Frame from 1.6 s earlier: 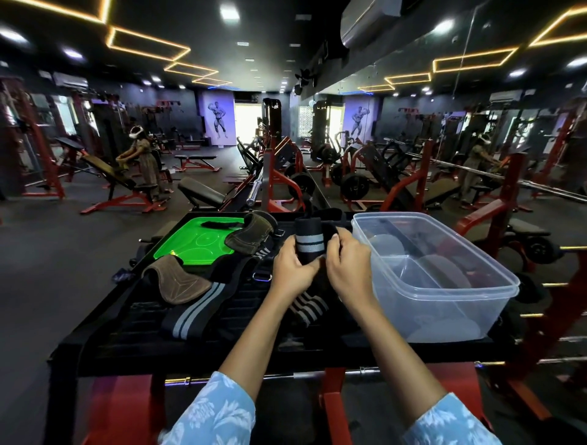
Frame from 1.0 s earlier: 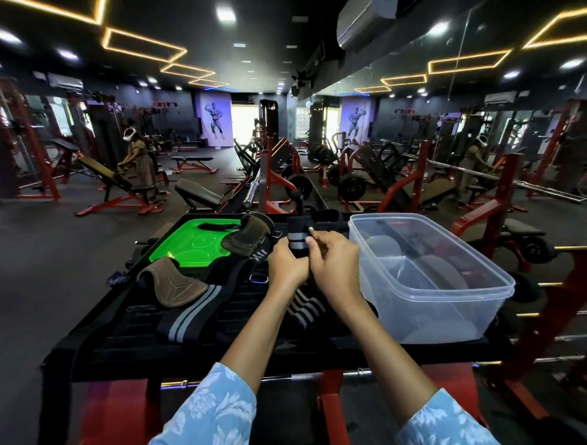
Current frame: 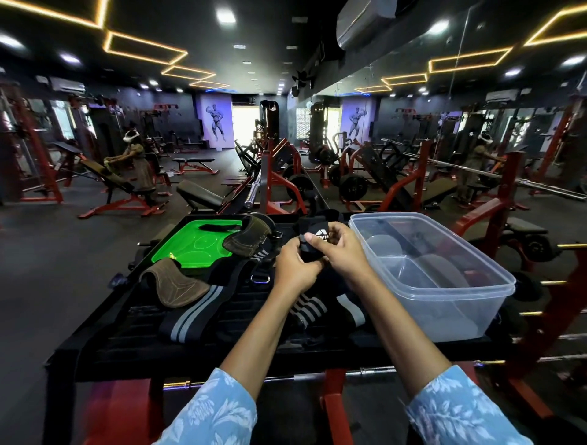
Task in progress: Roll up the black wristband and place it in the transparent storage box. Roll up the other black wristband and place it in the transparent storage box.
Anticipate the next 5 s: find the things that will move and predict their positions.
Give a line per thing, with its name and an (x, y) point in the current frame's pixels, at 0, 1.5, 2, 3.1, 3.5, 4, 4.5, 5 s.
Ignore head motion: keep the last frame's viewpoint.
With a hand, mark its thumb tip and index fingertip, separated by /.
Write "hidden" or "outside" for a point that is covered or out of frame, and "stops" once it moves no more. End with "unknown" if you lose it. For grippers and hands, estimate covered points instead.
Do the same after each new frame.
black wristband with grey stripes: (314, 237) (388, 218) (364, 242) stops
black wristband with grey stripes: (202, 306) (202, 306) (202, 306) (202, 306) (202, 306) (214, 289) (220, 281) (255, 273)
left hand: (329, 259)/(321, 247) (386, 222)/(375, 203) (360, 223)/(356, 214) (307, 228)/(312, 233) (249, 300)/(250, 297) (228, 303)/(194, 284) (222, 289)/(214, 270) (245, 246)/(229, 256)
right hand: (300, 234)/(312, 236) (386, 179)/(403, 191) (366, 221)/(375, 224) (318, 226)/(325, 226) (263, 301)/(267, 308) (247, 297)/(254, 305) (231, 270)/(231, 277) (270, 250)/(262, 252)

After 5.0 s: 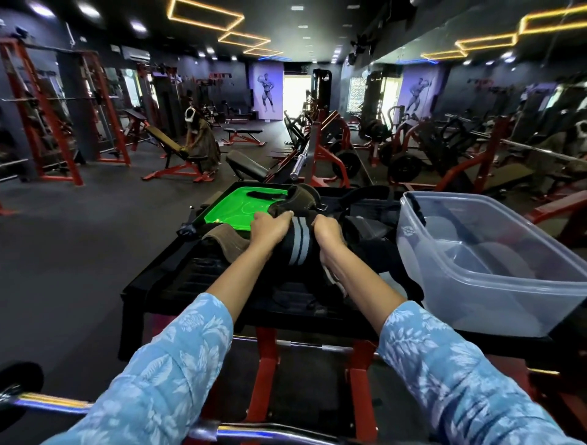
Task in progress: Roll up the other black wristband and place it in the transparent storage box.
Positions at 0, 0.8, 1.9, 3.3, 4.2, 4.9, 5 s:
black wristband with grey stripes: (299, 240) (327, 256) (321, 222) (323, 278) (310, 271) (314, 263) (314, 265)
left hand: (291, 213)/(275, 222) (325, 227)/(328, 230) (307, 262)/(308, 249) (305, 196)/(327, 181) (307, 197)/(309, 188) (310, 198)/(315, 196) (311, 196)/(318, 196)
right hand: (315, 219)/(307, 221) (337, 222)/(333, 216) (362, 169)/(366, 173) (337, 171)/(343, 166) (314, 193)/(312, 194) (327, 190)/(317, 188) (328, 188)/(319, 187)

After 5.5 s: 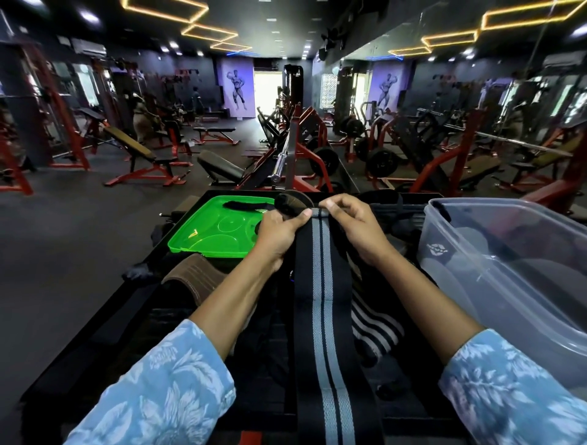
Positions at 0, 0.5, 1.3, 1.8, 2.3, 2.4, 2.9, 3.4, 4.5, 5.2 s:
black wristband with grey stripes: (324, 317) (328, 315) (333, 311) (332, 314) (333, 312) (332, 313) (327, 312) (334, 276) (322, 197) (314, 196)
left hand: (310, 213)/(312, 213) (312, 211)/(314, 209) (299, 210)/(303, 205) (277, 218)/(280, 200) (281, 194)/(282, 202) (290, 191)/(308, 208) (310, 214)/(316, 215) (290, 209)/(284, 204) (285, 210)/(287, 202) (282, 206)/(290, 200)
right hand: (326, 203)/(317, 208) (323, 209)/(316, 207) (337, 194)/(339, 215) (333, 196)/(336, 216) (332, 195)/(332, 214) (330, 196)/(330, 214) (318, 213)/(314, 212) (312, 220)/(322, 203) (280, 223)/(271, 209) (277, 224)/(273, 210)

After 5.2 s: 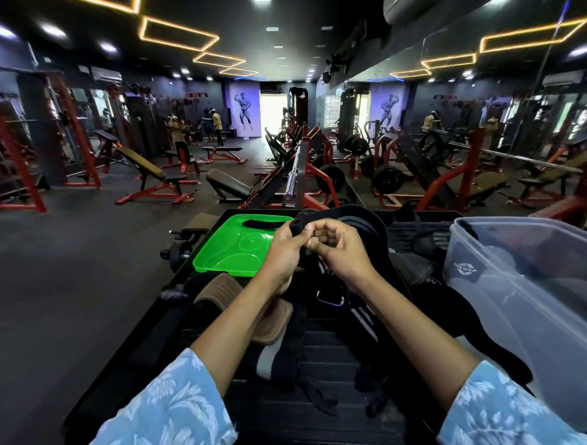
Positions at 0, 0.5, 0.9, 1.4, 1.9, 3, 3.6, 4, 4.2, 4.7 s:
black wristband with grey stripes: (344, 217) (340, 220) (316, 230) (302, 245) (289, 236) (328, 226) (356, 239) (357, 243) (354, 236) (350, 232)
left hand: (312, 227)/(319, 221) (312, 224)/(318, 224) (285, 226)/(288, 232) (301, 234)/(300, 236) (304, 231)/(304, 236) (310, 230)/(314, 231) (315, 235)/(317, 234) (320, 222)/(325, 212) (306, 225)/(318, 212) (314, 234)/(320, 223)
right hand: (307, 244)/(303, 231) (301, 250)/(299, 238) (304, 239)/(333, 221) (310, 237)/(311, 235) (296, 253)/(302, 236) (305, 245)/(303, 231) (308, 261)/(299, 245) (300, 249)/(304, 239) (292, 252)/(304, 238) (303, 256)/(302, 243)

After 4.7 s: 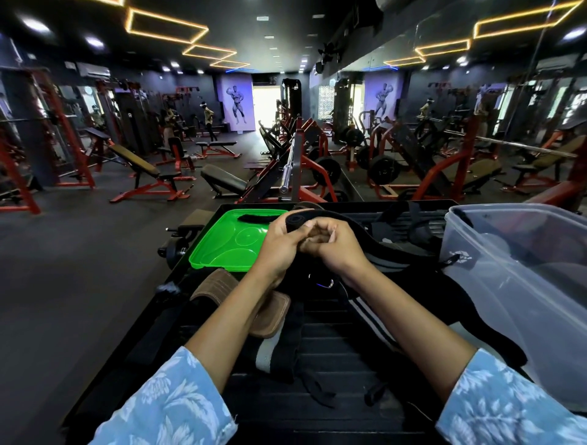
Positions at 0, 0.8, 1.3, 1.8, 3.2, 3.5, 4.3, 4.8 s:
black wristband with grey stripes: (347, 223) (355, 235) (353, 243) (358, 249) (343, 224) (339, 234) (305, 237) (285, 229)
dark grey gym glove: (402, 253) hidden hidden hidden hidden hidden (425, 246) (427, 224)
left hand: (310, 226)/(316, 215) (313, 226)/(315, 213) (302, 213)/(305, 223) (301, 233)/(303, 238) (316, 225)/(300, 198) (304, 221)/(305, 226) (266, 224)/(262, 242) (250, 223)/(245, 239)
right hand: (299, 249)/(298, 236) (296, 252)/(292, 234) (284, 258)/(289, 234) (289, 280)/(284, 209) (297, 246)/(294, 225) (284, 250)/(287, 236) (366, 234)/(391, 226) (386, 231)/(395, 209)

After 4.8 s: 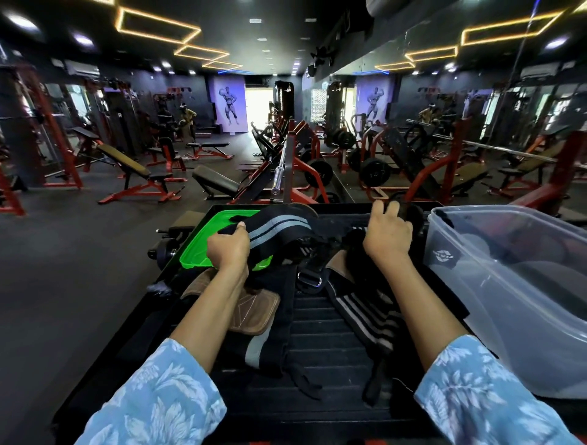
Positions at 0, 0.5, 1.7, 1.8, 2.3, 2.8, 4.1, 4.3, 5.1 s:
black wristband with grey stripes: (275, 228) (303, 226) (295, 215) (286, 217) (295, 212) (317, 229) (290, 214) (285, 221) (285, 238)
left hand: (241, 222)/(236, 238) (274, 217)/(274, 230) (302, 225)/(297, 217) (296, 222)/(296, 219) (301, 220)/(297, 213) (293, 219)/(293, 226) (300, 220)/(297, 222) (296, 222)/(293, 224) (288, 215)/(290, 225)
right hand: (372, 230)/(381, 209) (271, 258)/(273, 245) (281, 252)/(279, 228) (278, 250)/(277, 228) (275, 251)/(277, 234) (271, 248)/(284, 238) (279, 248)/(285, 228) (276, 250)/(281, 231) (273, 256)/(286, 238)

